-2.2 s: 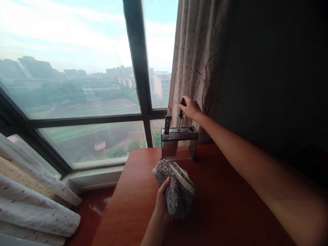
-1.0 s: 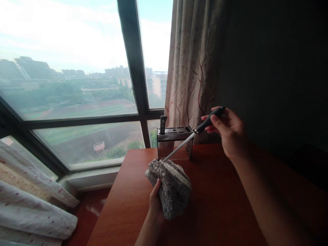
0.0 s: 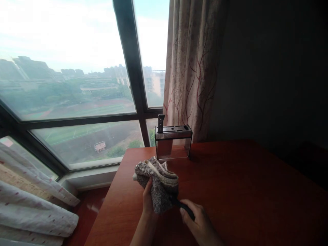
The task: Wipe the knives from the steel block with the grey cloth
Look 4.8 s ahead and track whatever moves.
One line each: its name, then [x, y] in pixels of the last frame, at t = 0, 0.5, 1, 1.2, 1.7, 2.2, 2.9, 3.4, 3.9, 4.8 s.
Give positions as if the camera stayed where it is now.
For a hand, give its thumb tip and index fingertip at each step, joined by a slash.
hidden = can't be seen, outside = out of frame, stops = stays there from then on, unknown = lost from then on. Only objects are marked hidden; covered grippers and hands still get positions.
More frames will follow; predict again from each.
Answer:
grey knitted cloth: [159, 183] [163, 181] [152, 173] [146, 172] [154, 173] [154, 174] [174, 187] [169, 186] stops
black-handled honing steel: [167, 196] [165, 188] [163, 183] [169, 192] [170, 188] [170, 182] [175, 173] [170, 181] [170, 180] [166, 175]
left hand: [154, 178]/[161, 173] [160, 173]/[165, 172] [148, 167]/[152, 162] [142, 167]/[148, 161] [151, 168]/[151, 164] [149, 170]/[157, 163] [173, 189]/[172, 173] [167, 177]/[166, 172] [165, 175]/[165, 172] [168, 177]/[170, 172]
right hand: [181, 209]/[178, 206] [178, 200]/[175, 203] [181, 200]/[176, 192] [187, 204]/[182, 200] [186, 200]/[183, 200] [189, 193]/[184, 192] [190, 187]/[187, 182] [182, 196]/[177, 192] [184, 191]/[180, 192] [179, 182]/[176, 191]

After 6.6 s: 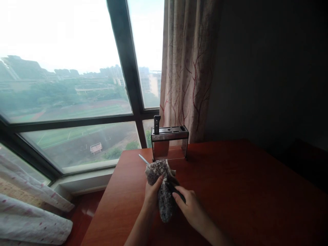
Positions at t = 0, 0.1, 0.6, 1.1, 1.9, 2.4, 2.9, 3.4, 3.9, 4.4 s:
grey knitted cloth: [164, 187] [164, 186] [162, 187] [161, 188] [149, 186] [152, 185] [155, 188] [151, 184] [147, 181] [153, 183]
black-handled honing steel: [163, 179] [163, 179] [167, 189] [162, 185] [165, 203] [165, 198] [160, 195] [162, 194] [169, 202] [169, 197]
right hand: [173, 192]/[170, 194] [176, 195]/[173, 188] [184, 197]/[178, 208] [175, 199]/[172, 208] [182, 214]/[177, 231] [176, 218]/[175, 208] [170, 209]/[169, 219] [170, 217]/[169, 209] [185, 223]/[180, 214] [183, 217]/[180, 208]

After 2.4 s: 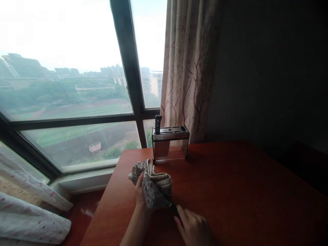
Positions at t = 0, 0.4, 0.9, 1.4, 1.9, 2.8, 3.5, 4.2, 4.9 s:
black-handled honing steel: [165, 197] [160, 195] [162, 194] [169, 202] [169, 197] [169, 191] [173, 195] [166, 187] [167, 192]
left hand: [147, 172]/[150, 171] [149, 174]/[155, 177] unknown
right hand: [177, 218]/[175, 208] [170, 209]/[169, 219] [171, 217]/[169, 209] [185, 223]/[181, 214] [184, 217]/[180, 207] [188, 209]/[180, 196] [191, 195]/[192, 212] [181, 197]/[182, 211] [184, 197]/[183, 214]

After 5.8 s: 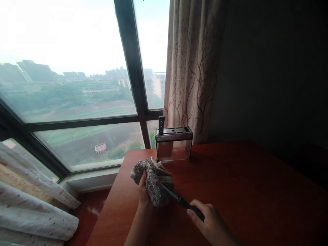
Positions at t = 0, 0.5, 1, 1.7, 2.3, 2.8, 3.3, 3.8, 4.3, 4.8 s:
grey knitted cloth: [154, 181] [168, 185] [154, 180] [172, 187] [168, 186] [160, 183] [171, 177] [189, 173] [187, 174] [186, 174]
black-handled honing steel: [173, 195] [170, 184] [172, 190] [172, 179] [168, 180] [156, 178] [163, 175] [177, 179] stops
left hand: [148, 172]/[152, 168] [167, 175]/[173, 174] [148, 172]/[152, 167] [170, 177]/[178, 178] [166, 178]/[173, 176] [154, 175]/[159, 170] [168, 183]/[166, 170] [170, 178]/[174, 180] [173, 179]/[170, 194] [169, 176]/[175, 193]
right hand: [188, 210]/[190, 218] [180, 197]/[180, 199] [190, 207]/[186, 201] [180, 190]/[176, 182] [175, 191]/[171, 187] [158, 234]/[162, 209] [172, 197]/[164, 187] [204, 176]/[197, 172] [203, 169]/[193, 165] [206, 172]/[195, 167]

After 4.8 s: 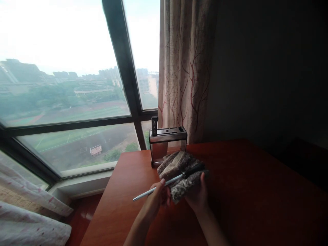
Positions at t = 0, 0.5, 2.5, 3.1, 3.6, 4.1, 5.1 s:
grey knitted cloth: [181, 176] [183, 178] hidden [189, 178] [188, 178] [186, 177] [187, 169]
black-handled honing steel: [173, 180] [163, 171] [183, 178] [177, 171] [176, 170] [184, 178] [175, 167]
left hand: [163, 179]/[169, 196] [157, 175]/[163, 184] [173, 187]/[173, 195] [168, 182]/[169, 184] [167, 182]/[169, 184] [173, 187]/[173, 195] [168, 181]/[169, 184]
right hand: [201, 172]/[190, 168] [195, 177]/[188, 172] unknown

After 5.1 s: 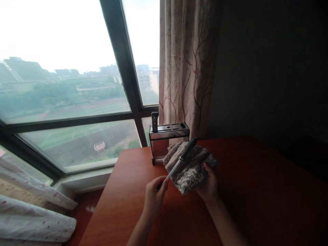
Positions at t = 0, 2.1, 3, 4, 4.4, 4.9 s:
black-handled honing steel: [176, 165] [185, 171] [183, 168] stops
left hand: [169, 179]/[171, 182] [176, 185]/[178, 187] [175, 183]/[175, 195] [176, 184]/[175, 196] [173, 181]/[173, 195] [175, 183]/[175, 192]
right hand: [204, 163]/[196, 158] [196, 172]/[193, 166] [192, 168]/[193, 159] unknown

